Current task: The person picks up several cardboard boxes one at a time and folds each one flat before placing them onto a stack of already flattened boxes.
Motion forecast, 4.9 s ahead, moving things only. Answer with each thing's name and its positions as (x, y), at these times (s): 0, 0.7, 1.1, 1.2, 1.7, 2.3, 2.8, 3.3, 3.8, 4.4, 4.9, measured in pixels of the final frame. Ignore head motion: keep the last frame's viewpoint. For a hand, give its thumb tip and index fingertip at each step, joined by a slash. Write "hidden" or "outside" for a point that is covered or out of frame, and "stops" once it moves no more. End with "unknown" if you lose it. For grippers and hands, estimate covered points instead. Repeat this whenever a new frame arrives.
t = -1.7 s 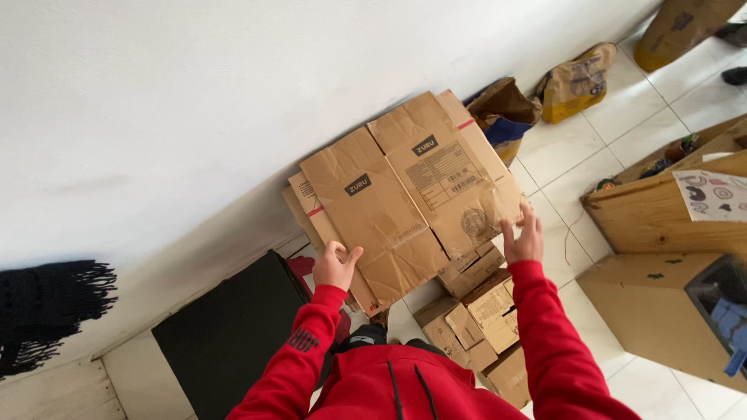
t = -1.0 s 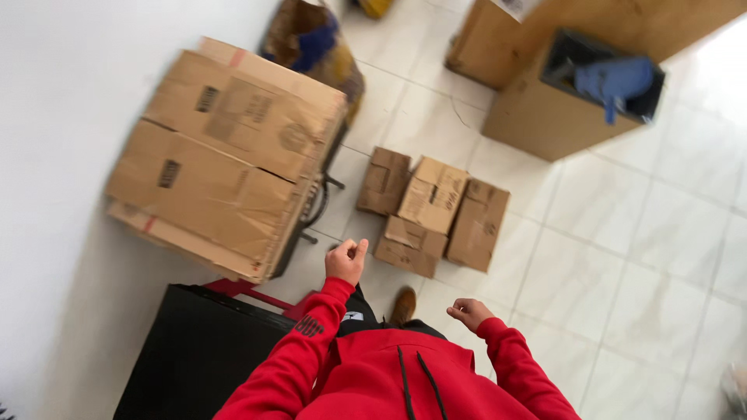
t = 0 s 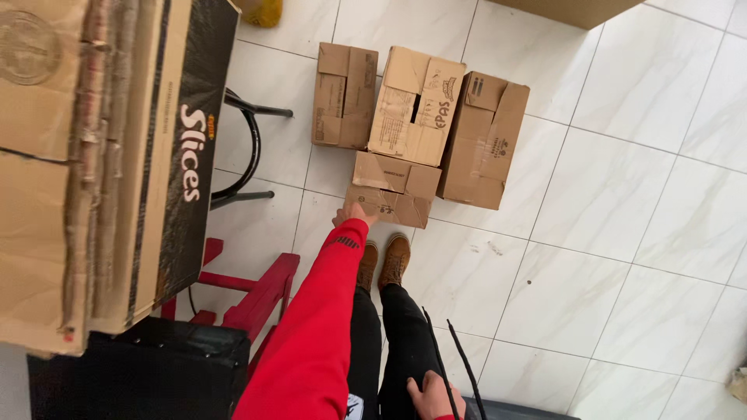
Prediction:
brown Topline 7 cardboard box: (392, 190) (393, 194) (382, 207) (376, 215) (324, 285) outside outside outside stops
left hand: (378, 217)/(358, 215) (378, 209)/(353, 193) (367, 225)/(335, 209) (358, 237)/(324, 222) (291, 356)/(239, 373) outside outside outside outside outside outside
right hand: (409, 380)/(426, 396) (401, 375)/(421, 386) (411, 379)/(429, 389) (418, 388)/(433, 397) (451, 388)/(470, 375) (337, 363)/(355, 350) (172, 387)/(191, 383) outside outside outside outside

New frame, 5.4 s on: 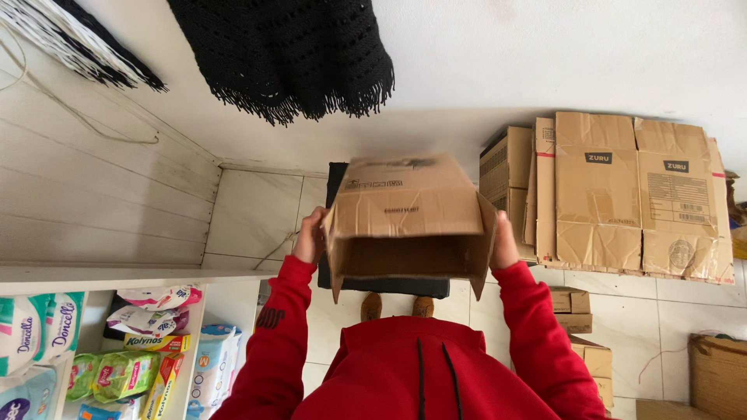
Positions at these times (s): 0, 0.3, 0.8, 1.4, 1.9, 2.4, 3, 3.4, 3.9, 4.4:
brown Topline 7 cardboard box: (406, 224) (413, 210) (419, 209) (403, 232) (403, 232) (398, 230) (404, 233) (417, 227) (416, 227) (397, 219)
left hand: (317, 209)/(331, 214) (315, 215)/(332, 200) (342, 256)/(337, 214) (335, 224)/(337, 211) (385, 235)/(340, 186) (386, 238)/(346, 185) (375, 240)/(335, 181) (353, 221)/(328, 186) (348, 219)/(326, 189) (309, 188)/(273, 177)
right hand: (500, 210)/(476, 203) (522, 220)/(493, 197) (522, 225)/(490, 207) (467, 241)/(456, 228) (446, 205)/(465, 186) (409, 221)/(446, 184) (446, 212)/(471, 186) (495, 211)/(480, 198) (449, 290)/(465, 273) (458, 263)/(467, 249)

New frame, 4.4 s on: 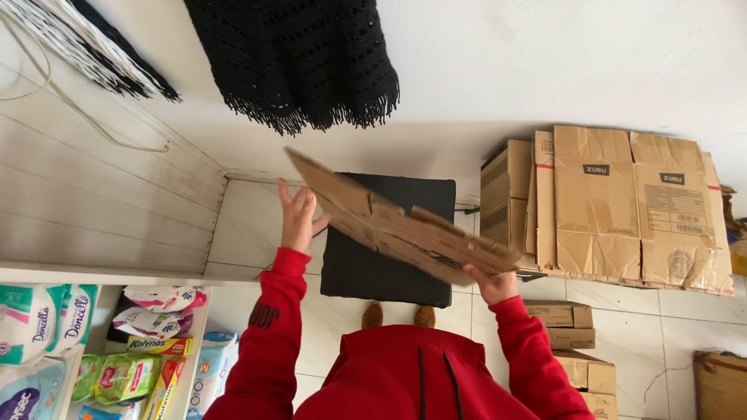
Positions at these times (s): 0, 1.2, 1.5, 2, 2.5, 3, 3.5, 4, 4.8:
brown Topline 7 cardboard box: (399, 224) (394, 232) (440, 230) (546, 222) (603, 219) (597, 212) (601, 202) (608, 199) (608, 199)
left hand: (315, 191)/(280, 181) (323, 224)/(316, 218) (377, 213)/(371, 205) (493, 202)/(484, 195) (568, 194)/(530, 184) (562, 191)/(520, 181) (552, 188)/(524, 174) (538, 246)/(533, 243) (589, 394)/(587, 393)
right hand: (460, 270)/(468, 255) (470, 281)/(479, 276) (525, 297)/(539, 294) (656, 295)/(677, 297) (726, 247)/outside (704, 233)/(722, 234) (715, 238)/(737, 238) (669, 384)/(674, 389) outside

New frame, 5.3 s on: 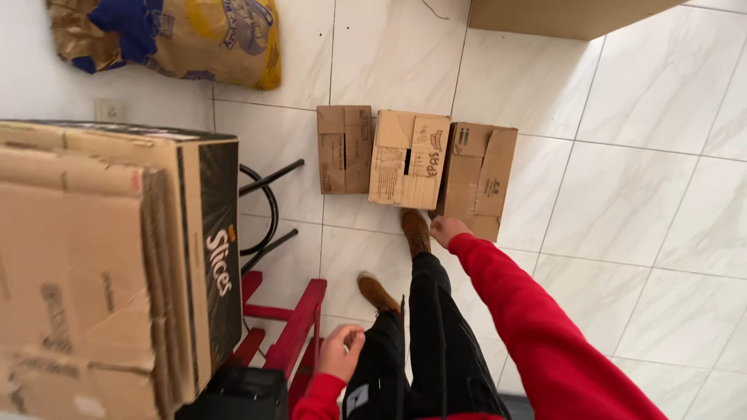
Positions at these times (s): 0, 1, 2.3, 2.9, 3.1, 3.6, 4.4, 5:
tan and red Pepas cardboard box: (409, 160) (412, 164) outside outside outside outside outside outside
left hand: (361, 333)/(364, 332) (361, 314)/(363, 315) outside outside outside outside outside outside
right hand: (429, 231)/(431, 229) (403, 183)/(406, 184) outside outside outside outside outside outside

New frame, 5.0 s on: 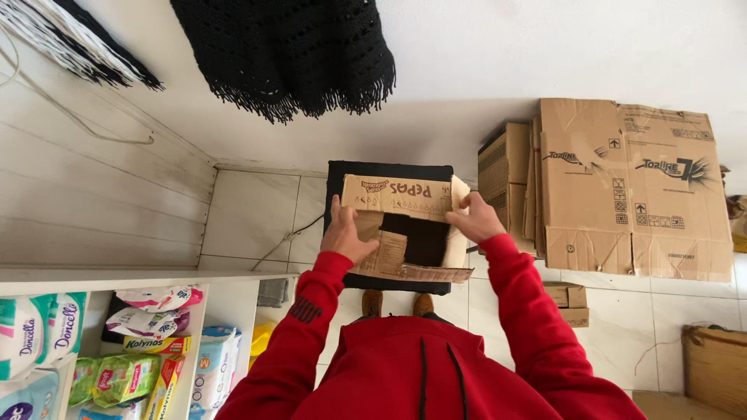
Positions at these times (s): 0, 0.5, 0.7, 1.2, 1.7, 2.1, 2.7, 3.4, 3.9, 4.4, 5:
tan and red Pepas cardboard box: (405, 228) (407, 225) (406, 225) (411, 233) (403, 210) (401, 202) (403, 216) (403, 219) (407, 219) (412, 222) (413, 219)
left hand: (373, 243)/(356, 220) (324, 227)/(320, 196) (316, 206)/(331, 203) (316, 194)/(344, 199) (299, 184)/(327, 179) (305, 201)/(320, 184) (348, 220)/(323, 198) (393, 243)/(345, 186) (365, 227)/(321, 177) (319, 213)/(307, 178) (307, 209)/(307, 186)
right hand: (440, 217)/(460, 206) (507, 214)/(496, 204) (499, 208)/(473, 213) (497, 208)/(465, 210) (511, 191)/(475, 177) (498, 210)/(476, 180) (465, 213)/(483, 200) (415, 211)/(473, 171) (448, 197)/(470, 185) (509, 197)/(487, 189) (450, 290)/(462, 270)

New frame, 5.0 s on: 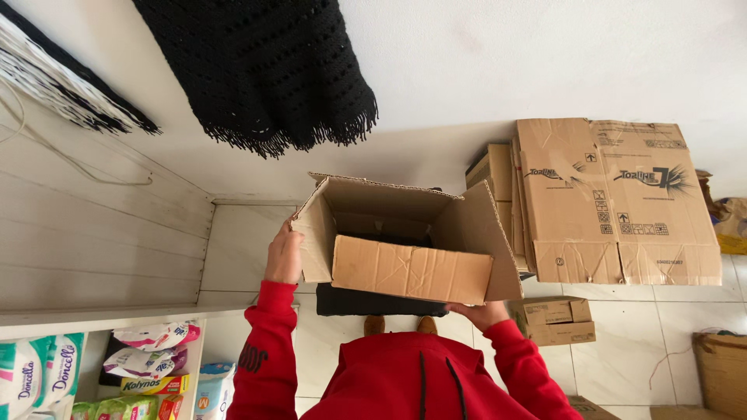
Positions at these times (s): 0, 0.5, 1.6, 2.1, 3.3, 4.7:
tan and red Pepas cardboard box: (405, 240) (382, 240) (365, 227) (400, 211) (594, 198) (601, 208)
left hand: (300, 237)/(300, 215) (298, 225)/(281, 212) (274, 231)/(267, 228) (299, 208)/(296, 198) (504, 188)/(488, 182) (524, 193)/(497, 185)
right hand: (448, 309)/(458, 288) (455, 285)/(462, 273) (444, 275)/(451, 266) (505, 282)/(513, 273) (722, 236)/(731, 236) (705, 225)/(706, 219)

